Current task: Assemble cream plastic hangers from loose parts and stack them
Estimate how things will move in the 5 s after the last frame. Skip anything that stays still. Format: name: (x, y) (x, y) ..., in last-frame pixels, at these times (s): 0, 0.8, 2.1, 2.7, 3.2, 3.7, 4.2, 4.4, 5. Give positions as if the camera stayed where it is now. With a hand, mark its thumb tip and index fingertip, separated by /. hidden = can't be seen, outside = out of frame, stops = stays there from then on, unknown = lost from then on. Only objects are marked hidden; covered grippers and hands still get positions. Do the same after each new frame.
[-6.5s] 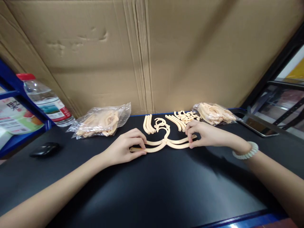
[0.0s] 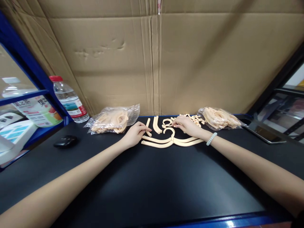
cream curved hanger arm: (147, 127) (144, 124) (158, 142) (156, 145) (156, 148) (157, 153) (156, 152) (155, 152) (156, 145)
cream hanger hook: (167, 123) (169, 120) (181, 126) (185, 138) (180, 135) stops
left hand: (144, 130)/(151, 131) (144, 127)/(148, 129) (167, 148)/(163, 147) (167, 148)/(162, 145) (168, 151)/(163, 150) (169, 153)/(164, 155) (169, 154)/(163, 156) (171, 156)/(164, 156) (171, 152)/(163, 142)
right hand: (175, 125)/(173, 127) (175, 119)/(175, 118) (181, 136)/(180, 131) (178, 145)/(178, 143) (176, 148)/(174, 148) (175, 149)/(175, 149) (174, 150)/(175, 150) (173, 151)/(174, 151) (174, 150)/(172, 150)

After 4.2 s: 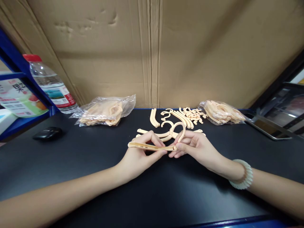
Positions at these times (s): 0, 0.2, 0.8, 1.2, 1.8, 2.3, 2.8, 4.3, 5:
cream curved hanger arm: (151, 148) (150, 147) (152, 139) (147, 135) (148, 134) (147, 134) (147, 134) (145, 144) (142, 140)
cream hanger hook: (182, 129) (182, 130) (180, 129) (162, 125) (167, 124) (165, 124) (168, 125) (167, 142) (166, 125)
cream curved hanger arm: (180, 118) (180, 118) (180, 118) (180, 118) (180, 115) (182, 116) (183, 109) (186, 130) (193, 133)
left hand: (167, 149)/(160, 152) (170, 152)/(161, 152) (170, 147)/(160, 136) (172, 145)/(170, 144) (173, 145)/(172, 143) (172, 145)/(171, 145) (169, 145)/(165, 146) (175, 155)/(172, 154) (172, 147)/(165, 146)
right hand: (173, 145)/(175, 145) (173, 146)/(174, 146) (173, 145)/(171, 145) (188, 125)/(185, 124) (184, 123)/(179, 125) (188, 115)/(184, 118) (189, 123)/(188, 119) (175, 149)/(174, 146) (176, 148)/(179, 143)

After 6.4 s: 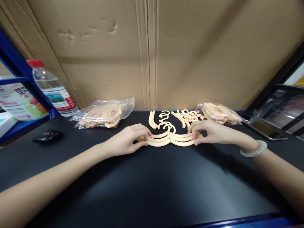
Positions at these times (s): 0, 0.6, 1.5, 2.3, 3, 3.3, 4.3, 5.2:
cream plastic hanger: (171, 141) (169, 139) (169, 139) (169, 138) (169, 138) (169, 138) (166, 138) (166, 138)
cream curved hanger arm: (154, 136) (154, 134) (154, 134) (154, 134) (154, 134) (154, 134) (153, 133) (149, 133)
left hand: (147, 142)/(146, 145) (146, 139)/(145, 140) (145, 140)/(148, 139) (139, 132)/(144, 132) (139, 132)/(144, 134) (140, 132)/(144, 134) (144, 141)/(151, 138) (144, 127)/(146, 125)
right hand: (192, 144)/(196, 141) (190, 140)/(189, 136) (190, 140)/(189, 137) (191, 124)/(192, 128) (190, 128)/(190, 131) (190, 129)/(191, 131) (189, 138)/(187, 134) (184, 122)/(181, 123)

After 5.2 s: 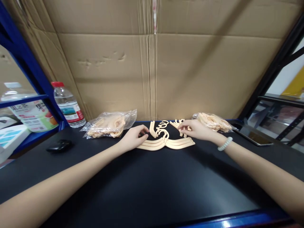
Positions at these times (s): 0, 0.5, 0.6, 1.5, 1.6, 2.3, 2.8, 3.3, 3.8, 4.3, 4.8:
cream curved hanger arm: (151, 130) (150, 130) (149, 129) (153, 149) (151, 146) (148, 147) (147, 150) (147, 157) (147, 155) (148, 146) (144, 144)
cream hanger hook: hidden (163, 125) (162, 125) (171, 136) (171, 140) (174, 144) (172, 138) (169, 137) (170, 138) (170, 138) (164, 132)
left hand: (147, 135)/(149, 134) (153, 127)/(151, 125) (152, 127)/(150, 124) (160, 149)/(156, 148) (158, 147)/(153, 146) (160, 151)/(155, 150) (159, 153)/(157, 153) (160, 156)/(158, 158) (161, 157)/(158, 158) (164, 155)/(157, 147) (162, 153)/(161, 150)
right hand: (181, 130)/(178, 131) (161, 125)/(161, 123) (160, 125)/(161, 124) (174, 134)/(170, 136) (175, 135)/(170, 138) (168, 150)/(169, 148) (166, 150)/(166, 151) (166, 148)/(168, 152) (164, 150)/(169, 152) (163, 152)/(165, 154) (182, 130)/(179, 132)

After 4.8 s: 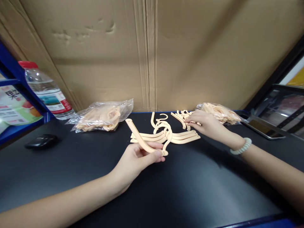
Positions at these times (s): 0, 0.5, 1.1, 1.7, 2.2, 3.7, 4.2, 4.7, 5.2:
cream curved hanger arm: (141, 142) (140, 142) (140, 140) (139, 142) (141, 145) (144, 148) (142, 142) (131, 136) (149, 148)
cream hanger hook: (166, 126) (167, 126) (168, 126) (168, 126) (164, 139) (161, 145) (160, 131) (152, 121) (163, 130)
cream curved hanger arm: (180, 120) (179, 118) (179, 118) (179, 110) (177, 122) (174, 139) (171, 128) (181, 142) (186, 148)
left hand: (165, 153)/(163, 148) (166, 152)/(163, 147) (165, 148)/(164, 145) (166, 152)/(163, 147) (168, 155)/(163, 152) (171, 161)/(167, 159) (170, 154)/(163, 152) (157, 142)/(151, 143) (144, 139)/(140, 140)
right hand: (188, 123)/(184, 125) (185, 125)/(181, 128) (186, 124)/(180, 128) (191, 114)/(186, 114) (177, 145)/(173, 133) (168, 157)/(169, 156) (166, 155)/(171, 152) (186, 143)/(185, 138) (194, 144)/(196, 144)

